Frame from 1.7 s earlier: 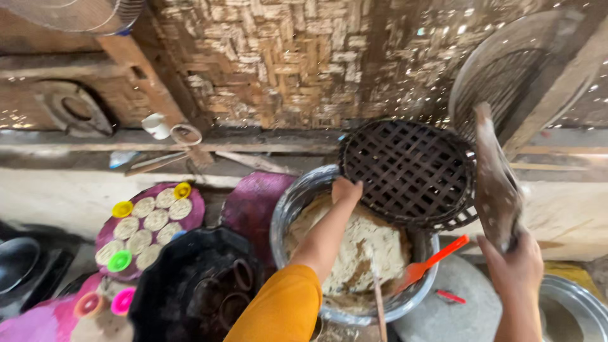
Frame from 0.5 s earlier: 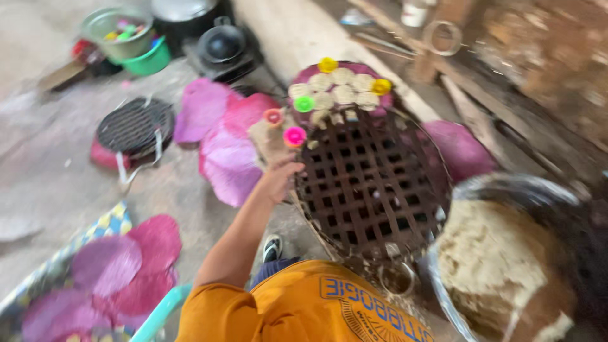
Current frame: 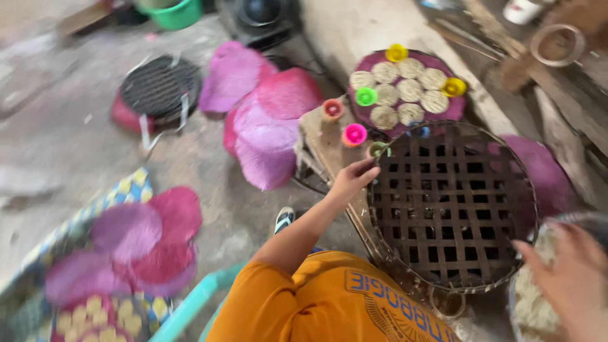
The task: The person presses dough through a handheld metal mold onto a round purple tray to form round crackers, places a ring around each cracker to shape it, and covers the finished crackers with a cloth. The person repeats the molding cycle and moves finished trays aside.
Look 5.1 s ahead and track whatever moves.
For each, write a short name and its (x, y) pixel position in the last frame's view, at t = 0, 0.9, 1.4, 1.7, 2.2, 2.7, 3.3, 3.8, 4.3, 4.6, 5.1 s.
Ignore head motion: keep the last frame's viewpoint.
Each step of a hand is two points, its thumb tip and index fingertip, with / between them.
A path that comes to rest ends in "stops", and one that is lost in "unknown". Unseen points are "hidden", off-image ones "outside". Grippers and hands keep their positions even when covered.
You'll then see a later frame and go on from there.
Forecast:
dark woven bamboo tray: (452, 205) hidden hidden hidden (475, 179) hidden hidden hidden hidden hidden hidden
round purple mesh mat: (267, 159) (267, 159) (268, 146) (253, 108) (424, 203) (460, 212) (479, 224) stops
white shaping ring: (447, 300) (447, 300) (447, 300) (447, 300) (447, 300) (447, 300) (440, 297) outside (448, 262) (464, 276) (464, 276)
left hand: (377, 163)/(375, 152) (257, 160)/(256, 156) (258, 152)/(261, 150) (279, 146)/(285, 129) (441, 291)/(457, 294) (352, 183)/(347, 154) (341, 195)/(340, 159) (343, 176)/(352, 140) (348, 171)/(359, 132) (338, 161)/(339, 125) (385, 155)/(391, 118)

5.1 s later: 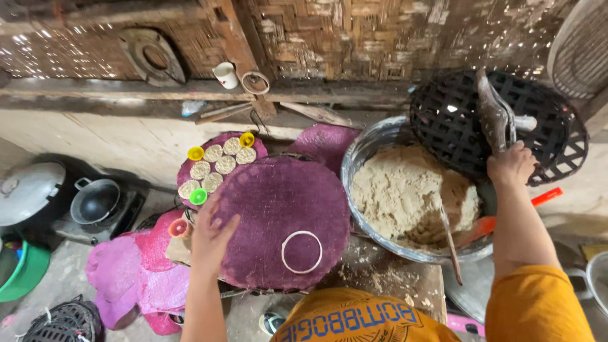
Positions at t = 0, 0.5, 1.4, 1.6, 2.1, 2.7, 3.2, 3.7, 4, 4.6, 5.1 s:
dough press barrel with handles: (505, 119) (394, 163) (361, 183) (317, 172) (249, 212) (259, 245) (290, 234) (370, 195) (382, 192) (362, 174) (383, 186)
wooden press plunger: (492, 116) (409, 147) (565, 173) (458, 170) (360, 204) (352, 244) (357, 255) (388, 235) (398, 224) (380, 221) (396, 221)
wooden dough spatula: (448, 237) (448, 237) (448, 237) (448, 237) (472, 246) (462, 230) (454, 227) (497, 181) (468, 193) (458, 178) (482, 196)
left hand: (238, 219)/(219, 194) (394, 182)/(380, 138) (389, 199)/(389, 191) (357, 176)/(364, 167) (278, 212)/(278, 198) (302, 256)/(289, 240) (319, 254)/(316, 228) (374, 212)/(367, 182) (378, 207)/(380, 184) (364, 183)/(357, 165) (376, 199)/(374, 180)
right hand: (486, 148)/(522, 135) (446, 200)/(426, 214) (590, 179)/(585, 175) (486, 206)/(476, 196) (468, 246)/(481, 251) (467, 246)/(475, 225) (472, 238)/(460, 229) (534, 215)/(514, 197) (513, 204)/(492, 185) (486, 200)/(477, 161) (462, 197)/(436, 184)

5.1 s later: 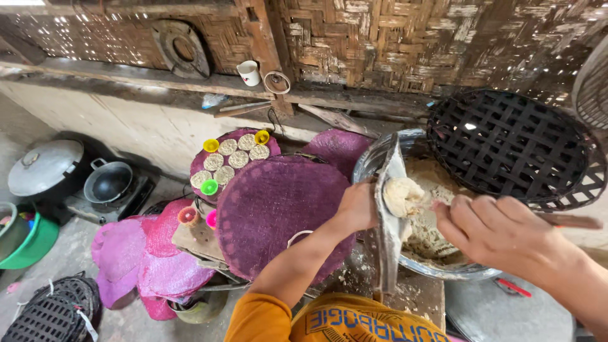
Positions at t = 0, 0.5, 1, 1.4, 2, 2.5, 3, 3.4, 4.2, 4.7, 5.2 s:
dough press barrel with handles: (392, 197) (393, 196) (370, 191) (378, 192) (376, 188) (360, 165) (384, 176) (352, 171) (126, 274) (193, 217) (304, 235)
wooden press plunger: (402, 233) (374, 246) (382, 242) (391, 238) (387, 235) (391, 222) (405, 227) (387, 226) (261, 263) (309, 282) (370, 204)
wooden dough spatula: (494, 214) (463, 197) (469, 178) (466, 188) (440, 197) (461, 204) (448, 178) (464, 209) (459, 247) stops
left hand: (383, 209)/(384, 190) (386, 207)/(385, 191) (373, 203)/(375, 179) (381, 203)/(376, 178) (369, 196)/(367, 179) (359, 161)/(374, 152) (384, 189)/(376, 168) (360, 177)/(358, 164) (181, 261)/(161, 248) (217, 244)/(204, 209) (321, 238)/(316, 215)
right hand: (472, 215)/(448, 199) (501, 213)/(477, 189) (499, 189)/(511, 175) (493, 195)/(494, 177) (478, 214)/(461, 192) (471, 217)/(474, 212) (459, 191)/(469, 189) (479, 229)/(476, 223) (426, 223)/(424, 189) (375, 251)/(312, 284) (362, 247)/(374, 167)

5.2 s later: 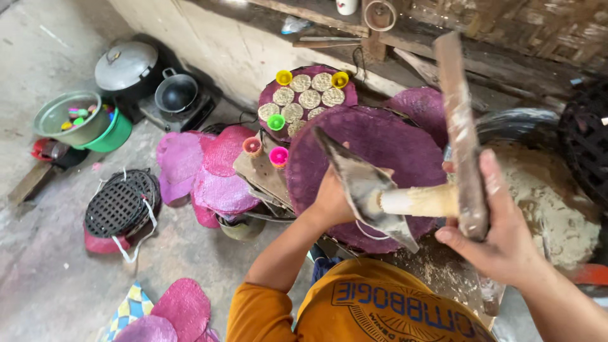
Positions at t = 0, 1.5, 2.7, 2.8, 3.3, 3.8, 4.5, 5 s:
dough press barrel with handles: (369, 198) (470, 236) (420, 210) (428, 210) (431, 240) (433, 230) (374, 224) (328, 220)
wooden press plunger: (467, 190) (541, 174) (461, 195) (467, 195) (467, 227) (462, 218) (359, 189) (291, 211)
left hand: (385, 206)/(388, 181) (421, 168)/(453, 63) (351, 119)/(369, 107) (360, 117)/(377, 109) (357, 136)/(375, 137) (361, 130)/(380, 136) (374, 210)/(374, 184) (323, 203)/(322, 179)
right hand: (440, 233)/(491, 149) (525, 255)/(492, 281) (529, 247)/(499, 250) (533, 250)/(503, 252) (533, 286)/(523, 282) (514, 275)/(513, 243) (408, 240)/(418, 192) (408, 226)/(414, 206)

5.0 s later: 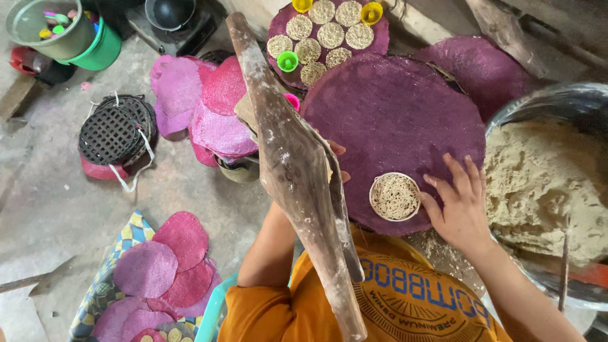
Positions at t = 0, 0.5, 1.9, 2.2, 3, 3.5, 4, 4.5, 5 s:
white shaping ring: (394, 197) (399, 198) (352, 177) (352, 177) (352, 177) (352, 177) (352, 177) (352, 177) (362, 172)
dough press barrel with handles: (336, 185) (337, 186) (344, 149) (403, 133) (391, 162) (399, 150) (383, 162) (400, 158) hidden
wooden press plunger: (296, 171) (301, 171) (378, 135) (450, 123) (416, 148) (416, 131) (398, 149) (421, 148) (326, 144)
left hand: (332, 168)/(335, 139) (337, 169)/(339, 138) (358, 155)/(349, 127) (379, 157)/(383, 120) (301, 62)/(343, 39) (311, 38)/(352, 18) (297, 58)/(337, 51) (301, 59)/(352, 38) (339, 154)/(324, 124)
right hand: (418, 198)/(428, 177) (421, 189)/(431, 188) (444, 181)/(391, 186) (477, 170)/(439, 172) (459, 170)/(438, 198) (458, 159)/(451, 168) (438, 180)/(435, 199) (469, 175)/(452, 204) (391, 156)/(398, 154)

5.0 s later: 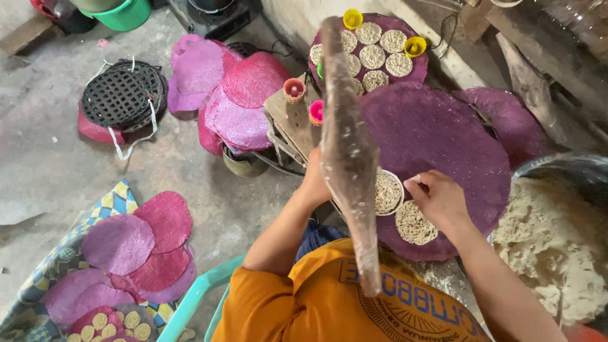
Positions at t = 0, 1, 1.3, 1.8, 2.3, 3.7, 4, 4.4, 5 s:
white shaping ring: (384, 192) (366, 148) (364, 152) stops
dough press barrel with handles: hidden hidden hidden hidden hidden (435, 178) (363, 187) (359, 196) (415, 208)
wooden press plunger: (349, 157) (302, 173) (297, 175) (304, 175) (327, 167) (542, 264) (440, 253) (427, 255) (444, 249)
wooden dough spatula: (560, 309) (560, 309) (560, 309) (560, 309) (560, 309) (496, 311) (569, 307) (520, 287) (544, 307)
left hand: (359, 170)/(351, 138) (329, 169)/(321, 141) (325, 174)/(318, 145) (328, 172)/(320, 144) (345, 181)/(337, 147) (443, 195)/(486, 177) (396, 217)/(423, 198) (388, 225)/(416, 202) (414, 236)/(444, 202)
right hand: (406, 183)/(411, 182) (388, 143)/(394, 144) (389, 149)/(396, 150) (395, 227)/(385, 223) (417, 208)/(406, 197) (484, 277)/(506, 273) (587, 339)/(579, 325) (515, 291)/(534, 285) (547, 329)/(546, 316)

